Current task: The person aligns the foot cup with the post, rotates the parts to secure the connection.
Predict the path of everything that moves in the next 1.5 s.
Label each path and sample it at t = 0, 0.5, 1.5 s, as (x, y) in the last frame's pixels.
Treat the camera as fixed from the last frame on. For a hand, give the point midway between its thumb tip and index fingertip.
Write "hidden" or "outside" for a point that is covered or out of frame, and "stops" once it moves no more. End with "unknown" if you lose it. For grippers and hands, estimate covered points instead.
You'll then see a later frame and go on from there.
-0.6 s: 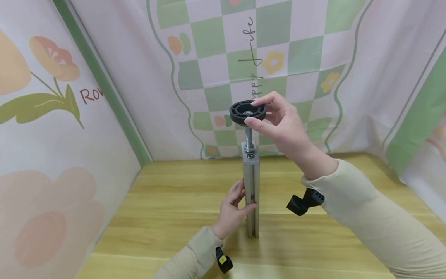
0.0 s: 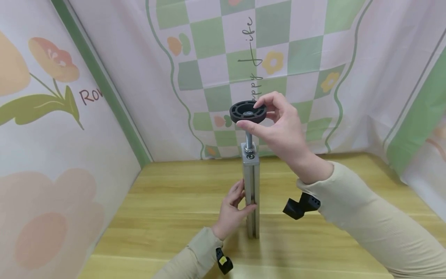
right hand: (257, 117) (255, 117) (261, 99)

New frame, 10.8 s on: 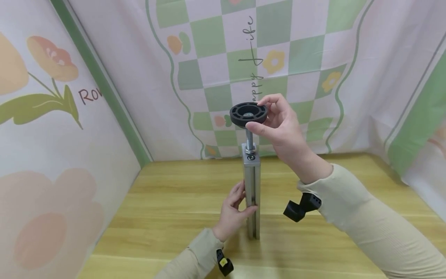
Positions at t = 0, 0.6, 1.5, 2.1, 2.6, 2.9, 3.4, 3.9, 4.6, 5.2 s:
right hand: (261, 115) (259, 115) (262, 105) (263, 107) (266, 110) (264, 111) (263, 117) (260, 118) (259, 104) (264, 101)

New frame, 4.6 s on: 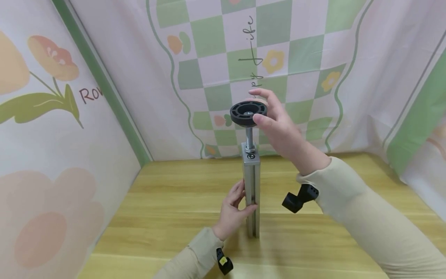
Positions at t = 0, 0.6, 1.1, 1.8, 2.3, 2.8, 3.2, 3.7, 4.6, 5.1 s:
right hand: (259, 103) (264, 100) (260, 104) (261, 107) (263, 108) (264, 111) (263, 115) (262, 116) (264, 108) (261, 96)

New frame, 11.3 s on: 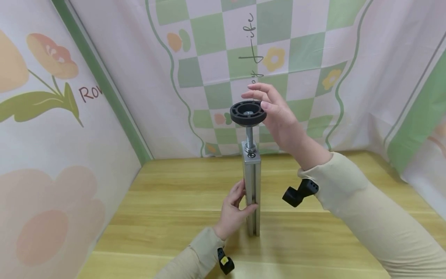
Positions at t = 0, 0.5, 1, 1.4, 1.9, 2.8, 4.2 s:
right hand: (262, 95) (260, 100) (258, 105) (258, 107) (258, 112) (270, 106) (266, 108)

